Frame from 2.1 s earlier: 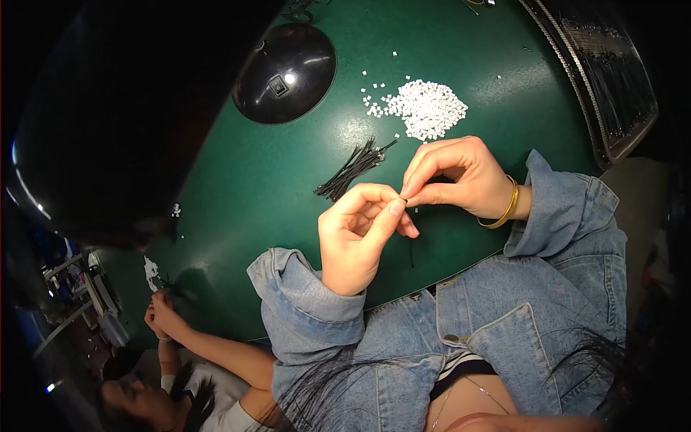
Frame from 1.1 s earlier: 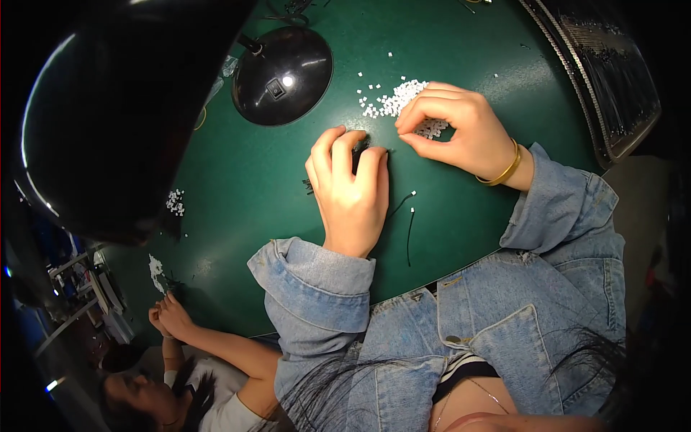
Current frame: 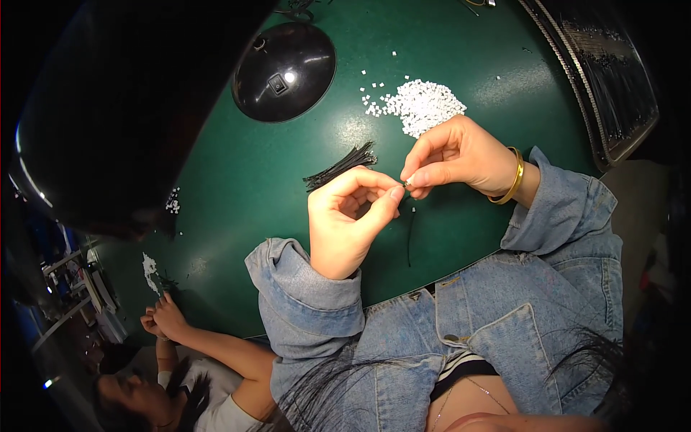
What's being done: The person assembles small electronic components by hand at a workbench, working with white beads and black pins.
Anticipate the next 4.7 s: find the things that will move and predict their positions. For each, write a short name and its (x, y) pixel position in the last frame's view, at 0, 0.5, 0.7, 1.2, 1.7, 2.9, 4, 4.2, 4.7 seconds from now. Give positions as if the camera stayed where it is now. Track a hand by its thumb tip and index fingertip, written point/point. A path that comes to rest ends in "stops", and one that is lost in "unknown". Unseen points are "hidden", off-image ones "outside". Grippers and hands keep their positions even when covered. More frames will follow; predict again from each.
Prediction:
bundle of black wires: (342, 166) (342, 166) (342, 166) (342, 166) (345, 160) (399, 189) stops
short black wire: (402, 185) (411, 195) (412, 196) (410, 192) (384, 213) (415, 227) stops
short black wire: hidden hidden hidden hidden hidden (403, 195) (411, 203) (411, 207) (417, 209)
left hand: (396, 191)/(396, 190) (405, 200)/(403, 200) (407, 200)/(407, 200) (406, 196)/(407, 193) (345, 163)/(340, 157) (397, 206)/(396, 195) (407, 209)/(404, 205) (405, 209)/(405, 203) (412, 214)/(414, 207)
right hand: (418, 182)/(403, 179) (423, 194)/(420, 188) (422, 194)/(422, 189) (419, 196)/(417, 186) (426, 202)/(423, 196) (417, 191)/(408, 185) (425, 207)/(417, 198) (425, 208)/(419, 202) (427, 208)/(426, 201)

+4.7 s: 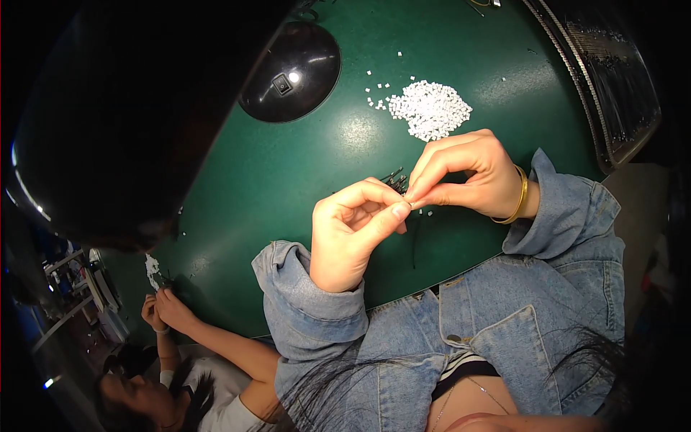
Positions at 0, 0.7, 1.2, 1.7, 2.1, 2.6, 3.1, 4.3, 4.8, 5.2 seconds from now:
short black wire: (408, 204) (326, 165) stops
short black wire: hidden hidden (378, 179) (401, 195) (403, 196) (402, 196) (406, 196) (328, 170) stops
left hand: (404, 210)/(406, 203) (350, 174)/(353, 160) (377, 180)/(368, 174) (395, 196)/(397, 193) (397, 197)/(398, 197) (394, 197)/(395, 198) (401, 197)/(402, 197) (381, 189)/(375, 186) (383, 193)/(387, 184) (388, 195)/(390, 193)
right hand: (420, 204)/(419, 197) (402, 126)/(398, 115) (412, 131)/(410, 127) (413, 187)/(406, 181) (418, 190)/(404, 183) (418, 198)/(411, 190) (419, 197)/(415, 189) (405, 134)/(404, 128) (409, 184)/(397, 178) (407, 180)/(398, 179)

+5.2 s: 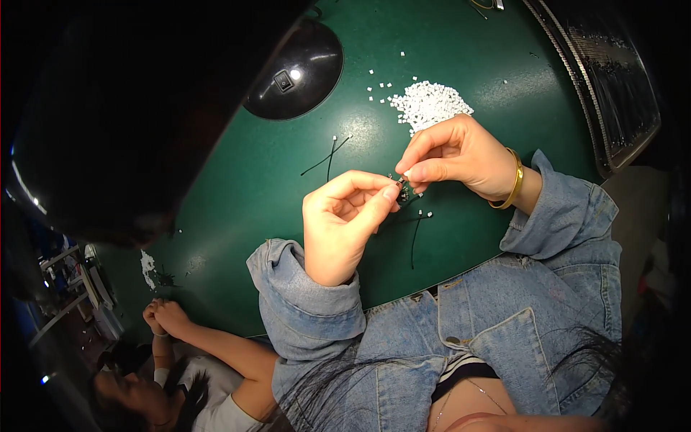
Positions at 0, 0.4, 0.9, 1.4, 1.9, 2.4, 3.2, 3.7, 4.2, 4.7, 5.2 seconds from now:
short black wire: (397, 184) (403, 188) (409, 193) (362, 175) (314, 160) stops
short black wire: hidden hidden hidden hidden hidden (386, 175) (409, 190) (410, 192) (416, 195) (339, 165) (328, 175)
left hand: (391, 188)/(393, 186) (398, 191)/(400, 189) (406, 201)/(407, 197) (379, 177)/(375, 174) (375, 188)/(372, 180) (373, 184)/(375, 174) (401, 199)/(403, 188) (400, 192)/(400, 193) (408, 200)/(411, 194) (343, 170)/(343, 159) (381, 181)/(378, 172)
right hand: (411, 174)/(401, 172) (411, 180)/(399, 180) (421, 194)/(415, 186) (419, 153)/(415, 143) (411, 126)/(414, 122) (415, 161)/(401, 151) (422, 189)/(412, 176) (423, 197)/(414, 190) (424, 196)/(418, 188) (426, 133)/(425, 124) (428, 134)/(426, 129)

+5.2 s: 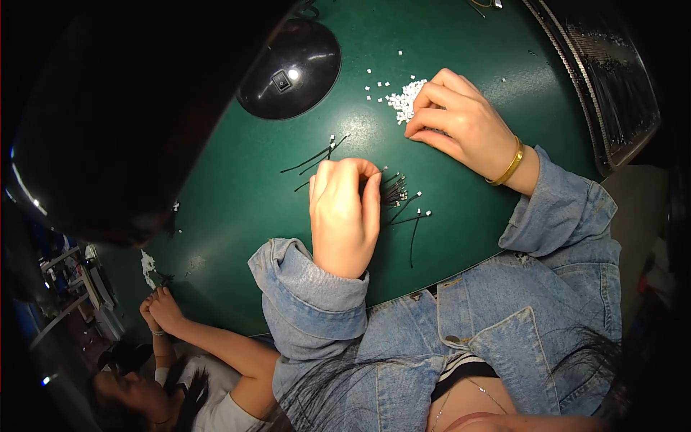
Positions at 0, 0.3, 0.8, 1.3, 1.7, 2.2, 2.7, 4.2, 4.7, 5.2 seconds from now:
short black wire: (381, 172) (389, 179) (399, 187) (403, 189) (401, 190) (409, 193) hidden hidden hidden hidden
left hand: (375, 181)/(372, 172) (382, 186)/(378, 175) (390, 194)/(388, 184) (399, 193)/(398, 190) (398, 193)/(396, 190) (404, 198)/(406, 195) (351, 174)/(349, 160) (404, 199)/(404, 196) (404, 203)/(407, 198) (335, 176)/(334, 164)
right hand: (423, 133)/(420, 128) (426, 127)/(422, 122) (418, 167)/(412, 162) (418, 188)/(408, 180) (417, 191)/(411, 183) (419, 193)/(410, 185) (434, 149)/(435, 144) (423, 196)/(414, 189) (424, 198)/(416, 191) (411, 128)/(409, 122)

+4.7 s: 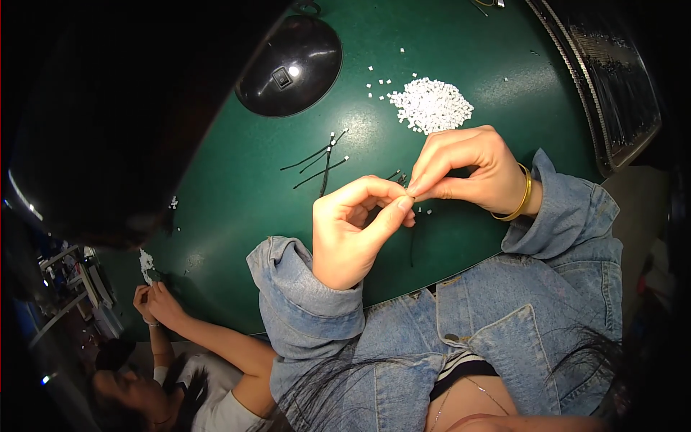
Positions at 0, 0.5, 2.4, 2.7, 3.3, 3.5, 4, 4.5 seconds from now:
short black wire: hidden hidden (413, 192) (341, 170) hidden hidden hidden hidden
short black wire: hidden hidden hidden hidden (396, 184) (393, 184) (404, 185) (414, 191)
left hand: (406, 203)/(409, 197) (336, 174)/(335, 162) (405, 193)/(406, 192) (359, 167)/(351, 161) (385, 193)/(385, 188) (381, 190)/(381, 186) (396, 193)/(398, 186) (410, 200)/(409, 193)
right hand: (426, 197)/(418, 191) (413, 127)/(411, 121) (422, 191)/(413, 184) (421, 135)/(415, 125) (424, 125)/(425, 118) (428, 127)/(425, 117) (424, 178)/(409, 166) (427, 193)/(416, 183)

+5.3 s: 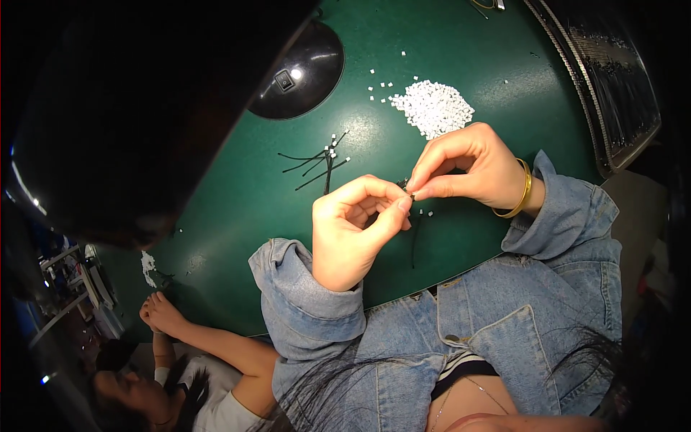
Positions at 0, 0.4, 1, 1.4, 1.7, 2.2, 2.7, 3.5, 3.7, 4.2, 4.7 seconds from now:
short black wire: hidden hidden hidden (390, 191) (392, 191) (408, 196) (408, 196) (413, 200) (328, 175) (289, 174) (289, 174)
left hand: (409, 203)/(407, 199) (409, 204)/(408, 203) (358, 186)/(357, 176) (378, 200)/(377, 194) (378, 200)/(380, 190) (396, 203)/(397, 198) (403, 203)/(401, 201) (407, 204)/(407, 199) (360, 176)/(353, 172) (382, 193)/(382, 185) (393, 193)/(392, 182)
right hand: (425, 196)/(415, 188) (426, 201)/(418, 195) (437, 125)/(430, 114) (427, 125)/(421, 118) (426, 124)/(424, 118) (421, 179)/(408, 176) (422, 199)/(412, 190) (424, 200)/(419, 192) (430, 144)/(425, 133) (444, 138)/(445, 134) (447, 136)/(450, 133)

